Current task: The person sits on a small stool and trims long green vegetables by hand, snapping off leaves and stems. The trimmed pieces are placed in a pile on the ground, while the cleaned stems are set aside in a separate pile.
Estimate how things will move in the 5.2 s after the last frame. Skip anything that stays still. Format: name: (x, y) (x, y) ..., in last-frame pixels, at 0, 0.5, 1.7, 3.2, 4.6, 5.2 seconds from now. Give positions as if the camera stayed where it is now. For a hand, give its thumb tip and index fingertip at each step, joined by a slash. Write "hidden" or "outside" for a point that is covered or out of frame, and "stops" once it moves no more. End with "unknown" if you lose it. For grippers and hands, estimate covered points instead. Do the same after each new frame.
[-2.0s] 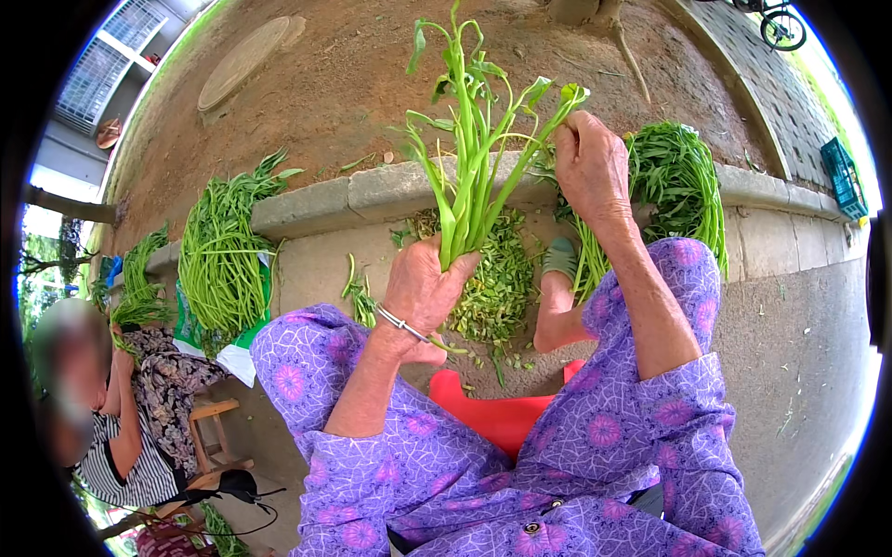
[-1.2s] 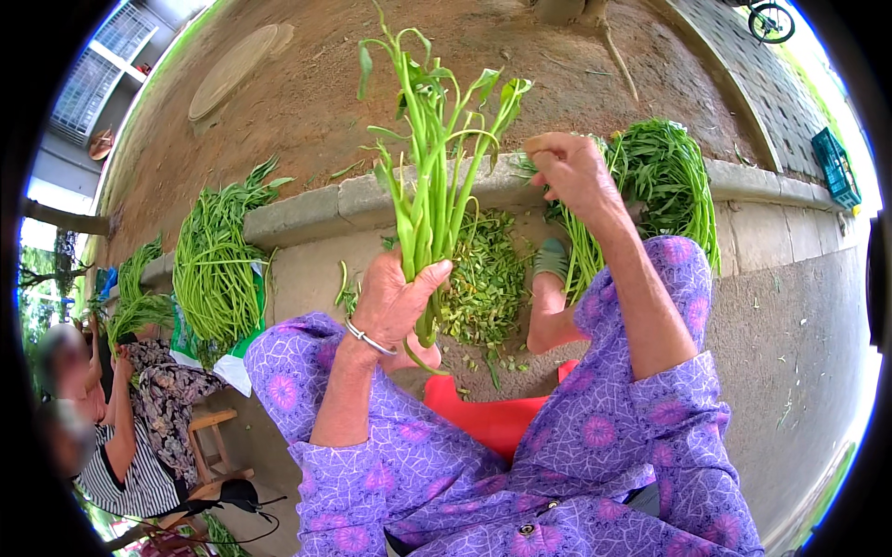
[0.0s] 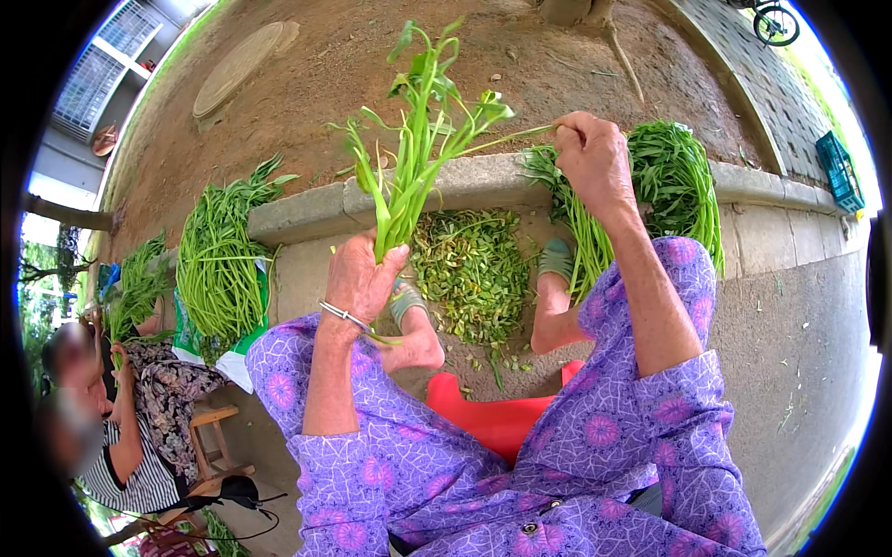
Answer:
bunch of water spinach stems: (404, 195) (393, 197) (399, 202) (397, 198) (486, 224) (445, 197)
left hand: (404, 250)/(395, 249) (396, 250)/(393, 249) (401, 256)/(394, 256) (395, 255)/(389, 253) (434, 273)/(438, 260) (436, 259)/(424, 248)
right hand: (570, 129)/(560, 127) (564, 137)/(551, 148) (524, 175)/(520, 184) (555, 152)/(553, 158) (541, 135)/(543, 140) (537, 141)/(533, 149)

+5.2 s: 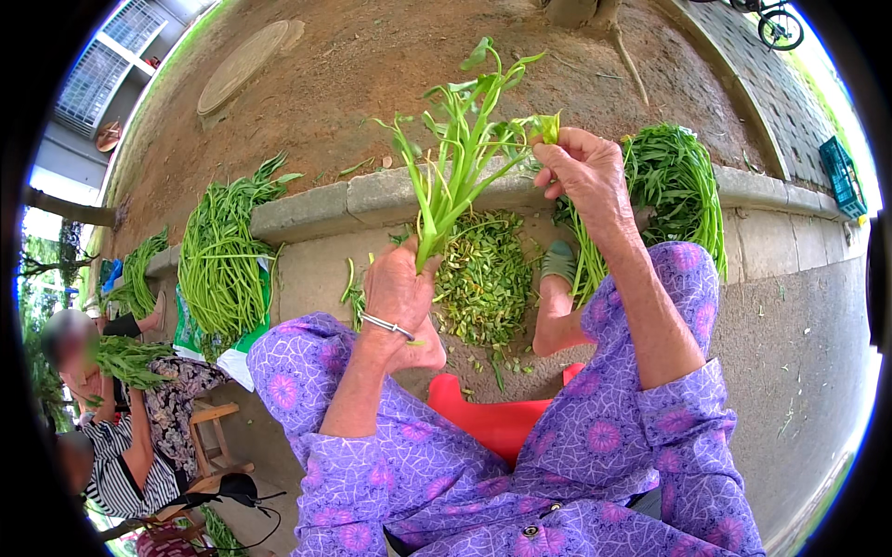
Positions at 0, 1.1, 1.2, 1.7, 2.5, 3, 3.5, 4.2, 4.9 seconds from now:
bunch of water spinach stems: (446, 199) (389, 187) (386, 188) (423, 198) (406, 197) (422, 197) (422, 208) (422, 212) (409, 203)
left hand: (436, 261)/(425, 250) (378, 250)/(367, 235) (376, 251)/(364, 239) (395, 264)/(385, 244) (381, 261)/(371, 245) (392, 265)/(386, 241) (392, 269)/(387, 250) (392, 272)/(387, 254) (385, 264)/(376, 245)
right hand: (539, 144)/(535, 152) (536, 181)/(532, 176) (537, 175)/(534, 169) (540, 151)/(535, 128) (542, 171)/(542, 174) (580, 124)/(574, 133) (528, 161)/(520, 150) (536, 173)/(529, 164) (537, 177)/(539, 180)

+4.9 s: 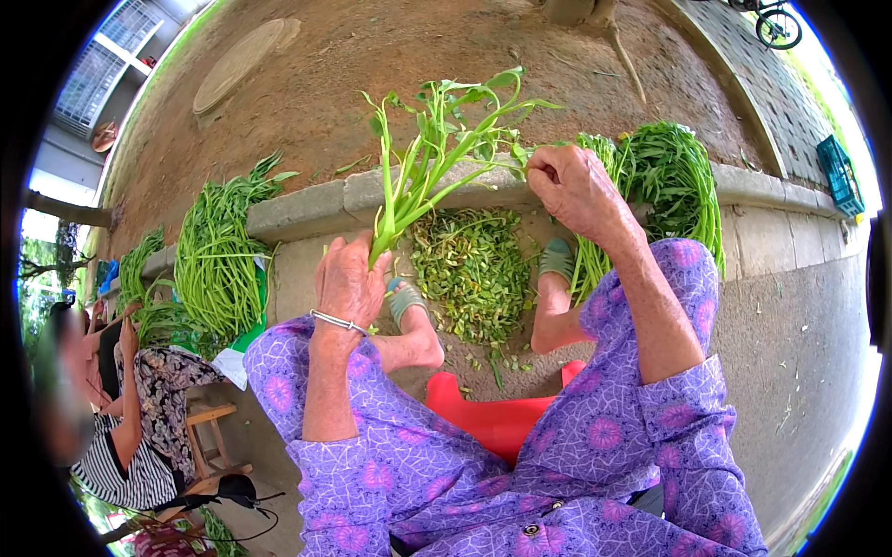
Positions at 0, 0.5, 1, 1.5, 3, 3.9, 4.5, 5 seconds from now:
bunch of water spinach stems: (408, 199) (419, 197) (392, 193) (409, 202) (382, 210) (381, 211) (390, 217) (370, 211)
left hand: (384, 260)/(375, 241) (394, 255)/(388, 238) (407, 244)/(406, 245) (426, 253)/(426, 258) (404, 251)/(412, 241) (404, 248)/(411, 244) (408, 255)/(416, 246) (382, 247)/(396, 252)
right hand: (538, 172)/(540, 175) (585, 119)/(576, 130) (526, 187)/(521, 183) (528, 150)/(524, 138) (522, 176)/(512, 173) (491, 200)/(487, 198) (525, 158)/(523, 167) (552, 140)/(540, 151)

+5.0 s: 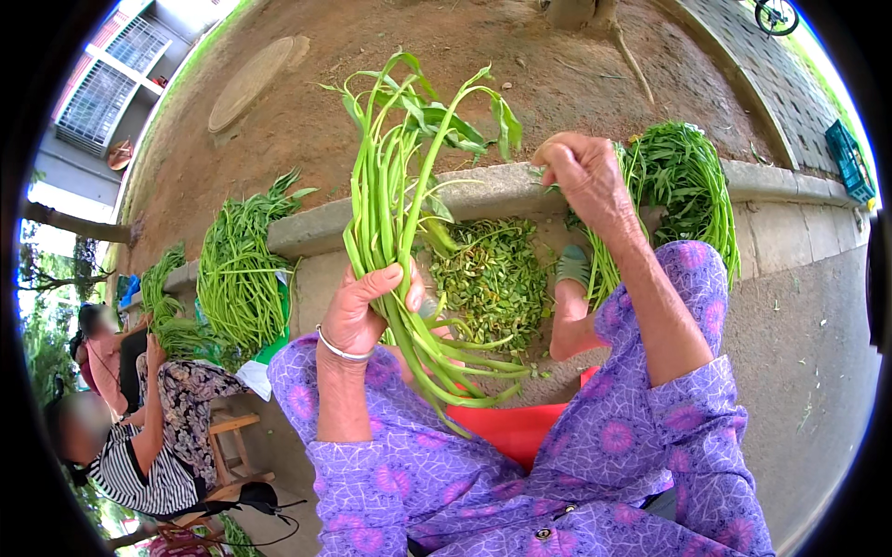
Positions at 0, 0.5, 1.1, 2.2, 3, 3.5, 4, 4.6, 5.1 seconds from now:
bunch of water spinach stems: (382, 230) (356, 227) (406, 239) (387, 234) (416, 237) (414, 239) (417, 241) stops
left hand: (395, 263)/(408, 268) (357, 271)/(383, 279) (407, 288)/(433, 292) (389, 278)/(410, 293) (428, 274)/(439, 263) (423, 282)/(437, 264) (428, 283)/(444, 261) (428, 266)/(439, 257) (440, 258)/(445, 257)
right hand: (554, 151)/(544, 162) (528, 182)/(523, 181) (521, 159)/(510, 141) (544, 145)/(537, 152) (564, 136)/(560, 147) (520, 182)/(508, 175) (477, 215)/(470, 225) (471, 229)/(482, 246) (481, 232)/(488, 233)

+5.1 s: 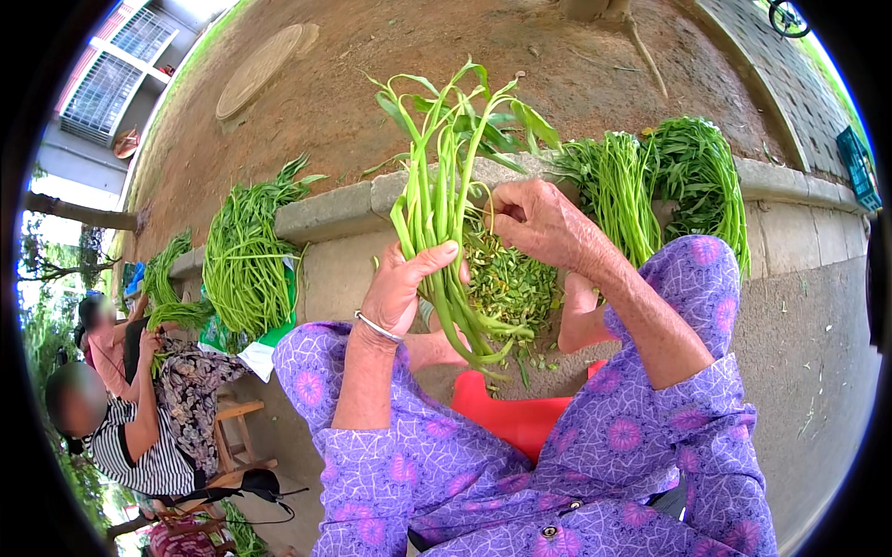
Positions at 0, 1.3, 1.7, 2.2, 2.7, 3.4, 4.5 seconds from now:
bunch of water spinach stems: (436, 223) (483, 212) (487, 220) (489, 225) (491, 245) (478, 248) (454, 233)
left hand: (453, 246)/(459, 244) (506, 255)/(505, 268) (513, 270)/(507, 254) (515, 268)/(504, 253) (528, 265)/(530, 269) (508, 259)/(509, 260) (455, 233)/(476, 239)
right hand: (496, 221)/(503, 222) (482, 218)/(499, 223) (487, 225)/(499, 227) (491, 222)/(498, 231) (488, 229)/(486, 220) (495, 249)/(488, 237) (496, 246)/(500, 238)

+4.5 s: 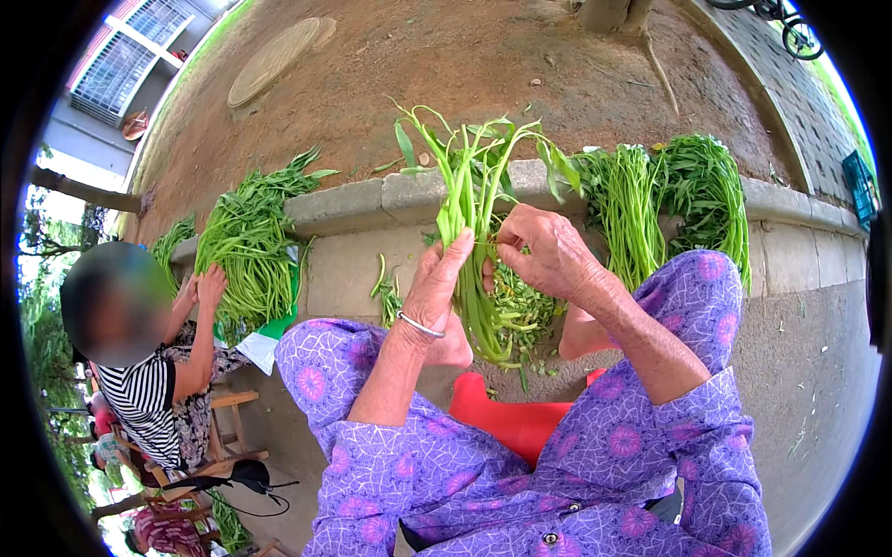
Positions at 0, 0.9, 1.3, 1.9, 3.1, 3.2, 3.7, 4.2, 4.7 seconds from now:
bunch of water spinach stems: (468, 234) (479, 229) (478, 232) (483, 247) (455, 251) (457, 251) (472, 247) (483, 243) (472, 241)
left hand: (470, 235)/(489, 241) (475, 245)/(482, 279) (480, 252)/(483, 282) (483, 253)/(482, 284) (385, 210)/(449, 200) (386, 210)/(451, 200) (438, 222)/(448, 229) (475, 235)/(508, 252) (485, 236)/(510, 239)
right hand: (508, 249)/(512, 242) (554, 173)/(552, 169) (552, 187)/(551, 185) (566, 172)/(574, 176) (477, 293)/(479, 304) (477, 290)/(479, 303) (477, 279)/(482, 287) (476, 271)/(487, 287) (474, 298)/(479, 292)

